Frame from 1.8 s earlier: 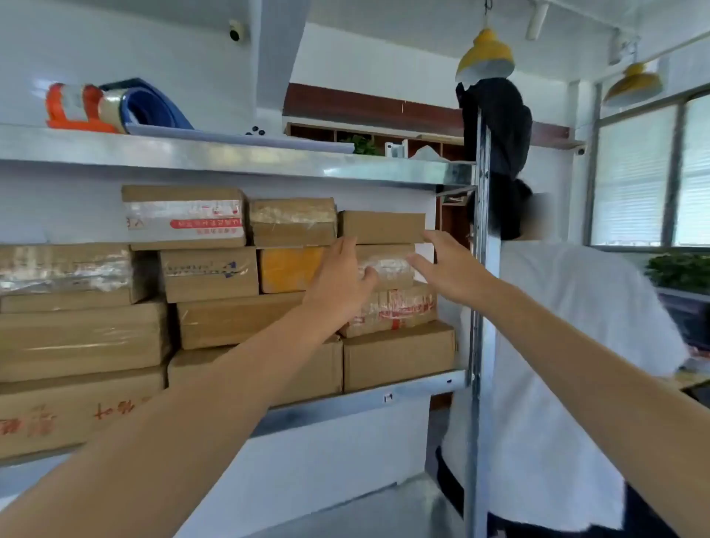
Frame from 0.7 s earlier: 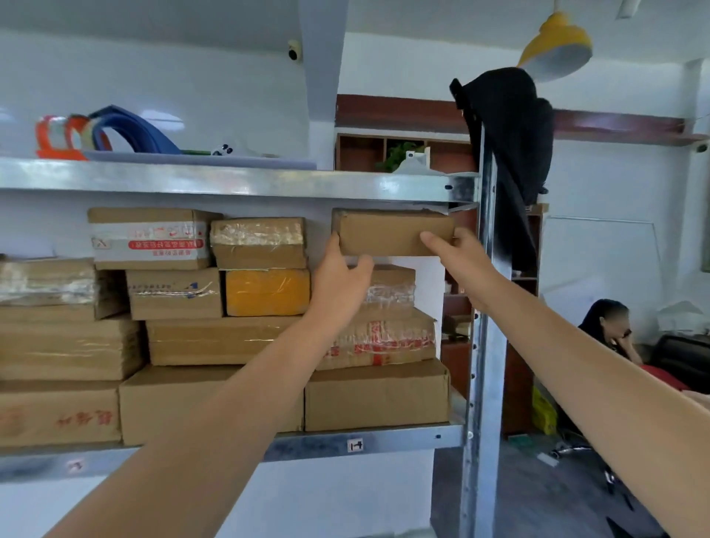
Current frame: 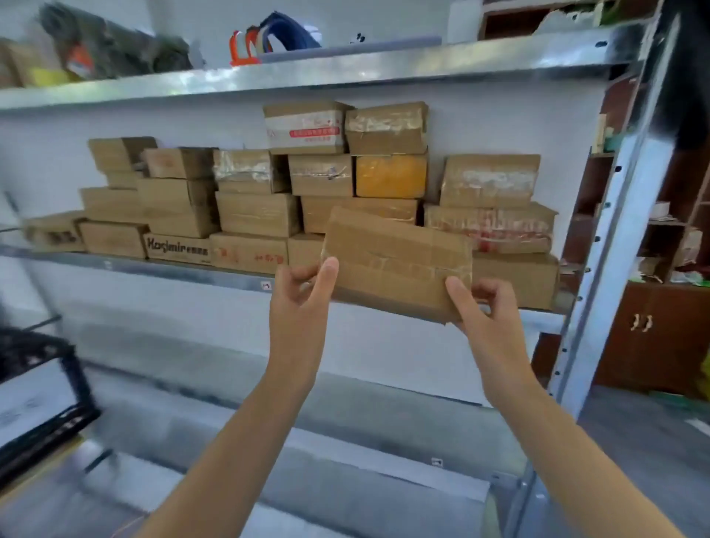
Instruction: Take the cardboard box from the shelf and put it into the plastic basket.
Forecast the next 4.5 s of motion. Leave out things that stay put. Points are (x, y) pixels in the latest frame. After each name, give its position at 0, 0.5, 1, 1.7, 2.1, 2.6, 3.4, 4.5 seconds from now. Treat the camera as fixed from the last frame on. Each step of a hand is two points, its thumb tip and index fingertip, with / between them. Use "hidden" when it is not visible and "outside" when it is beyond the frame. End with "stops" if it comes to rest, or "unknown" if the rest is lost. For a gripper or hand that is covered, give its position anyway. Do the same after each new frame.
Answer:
flat cardboard box with yellow note: (397, 266) (202, 387) outside outside outside outside outside outside
left hand: (332, 258)/(326, 272) (123, 411)/(137, 398) outside outside outside outside outside outside
right hand: (452, 278)/(461, 283) (259, 381)/(271, 359) (56, 381)/(56, 408) outside/(4, 381) outside outside outside outside

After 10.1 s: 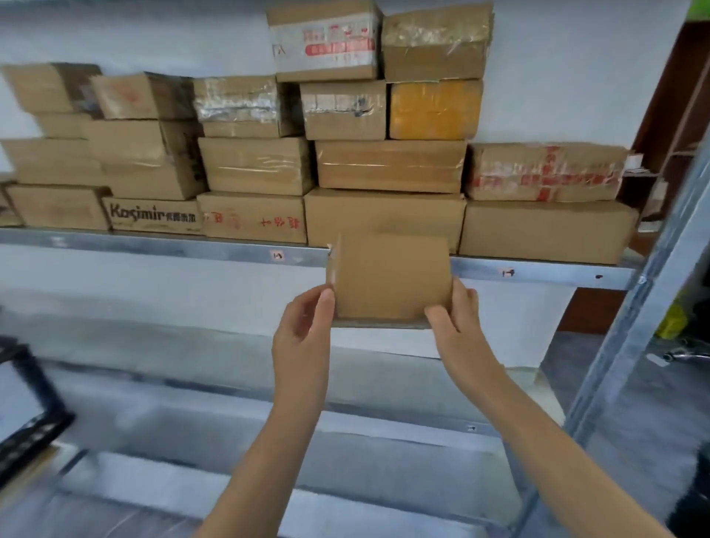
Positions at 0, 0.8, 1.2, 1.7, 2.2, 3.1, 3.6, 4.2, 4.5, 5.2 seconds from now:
small cardboard box with blue note: (390, 280) (89, 336) outside outside outside outside outside outside outside outside
left hand: (326, 291)/(334, 289) outside/(1, 369) outside outside outside outside outside outside outside outside
right hand: (429, 305)/(426, 281) (125, 305)/(140, 330) outside outside outside outside outside outside outside outside

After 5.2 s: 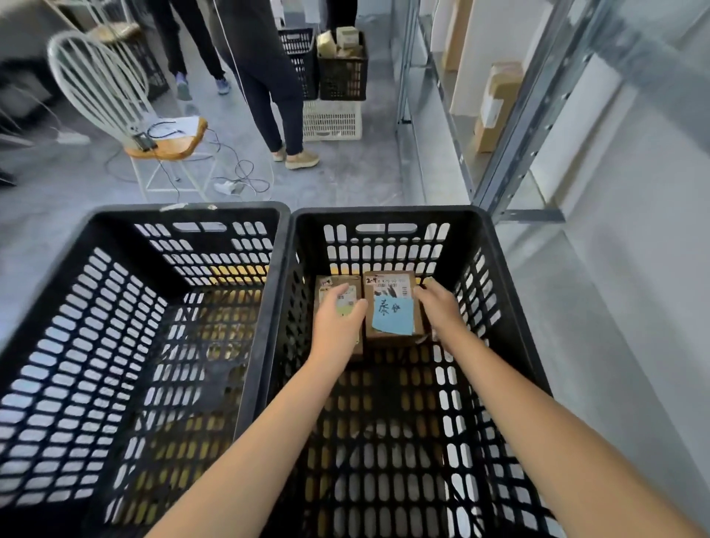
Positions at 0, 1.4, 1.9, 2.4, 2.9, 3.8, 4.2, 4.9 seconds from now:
left hand: (361, 300)/(346, 280) outside unknown
right hand: (413, 287)/(414, 287) outside unknown

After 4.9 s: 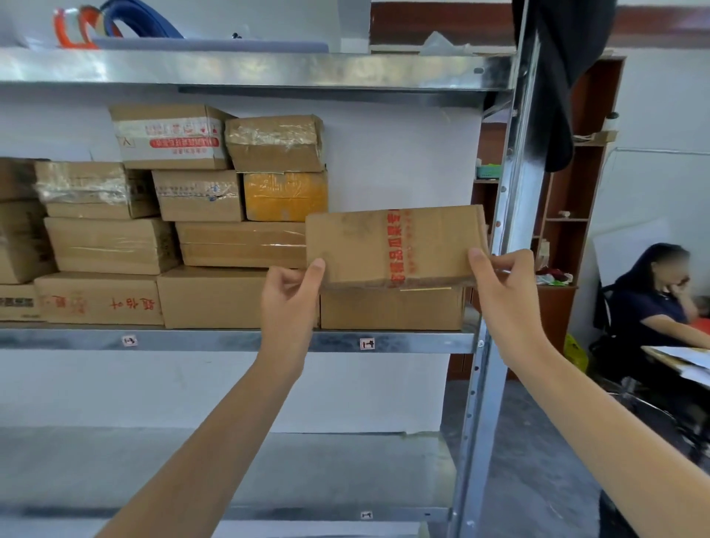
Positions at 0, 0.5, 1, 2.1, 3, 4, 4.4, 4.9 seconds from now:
long cardboard box with red-printed tape and yellow note: (397, 247) (280, 357) (52, 480) outside outside outside outside outside
left hand: (318, 257)/(307, 283) (173, 389)/(172, 393) outside unknown
right hand: (476, 248)/(488, 261) (339, 361)/(343, 343) (95, 460)/(132, 442) outside outside outside outside outside

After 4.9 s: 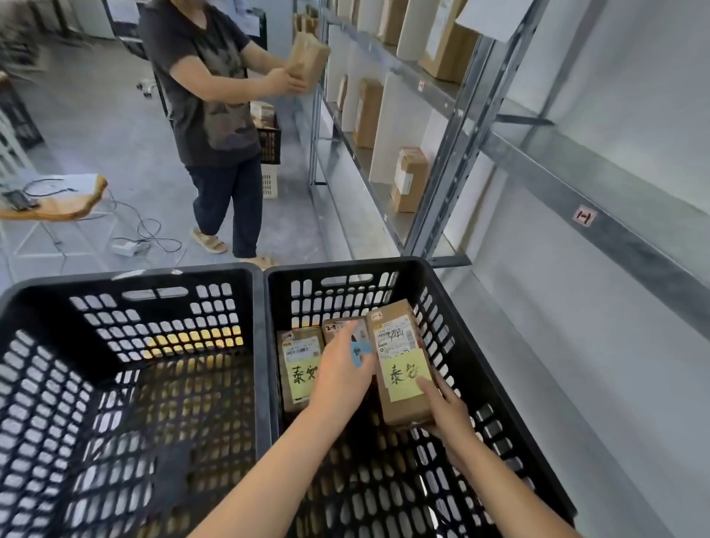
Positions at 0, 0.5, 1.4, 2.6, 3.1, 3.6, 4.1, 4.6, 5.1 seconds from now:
long cardboard box with red-printed tape and yellow note: (402, 363) (401, 363) (407, 362) (415, 348) (409, 353) (401, 360) (401, 362) (407, 380) (407, 380)
left hand: (368, 350)/(355, 319) (365, 353)/(350, 319) (361, 357)/(348, 321) (370, 377)/(382, 351) (375, 363)/(378, 355) (369, 375)/(383, 342) (369, 361)/(378, 344) (366, 364)/(367, 316) outside/(384, 458)
right hand: (417, 382)/(422, 366) (416, 382)/(412, 374) (429, 382)/(418, 386) (431, 373)/(429, 376) (420, 370)/(423, 384) (408, 385)/(409, 399) (413, 398)/(418, 404) (428, 372)/(426, 345) (501, 525)/(499, 452)

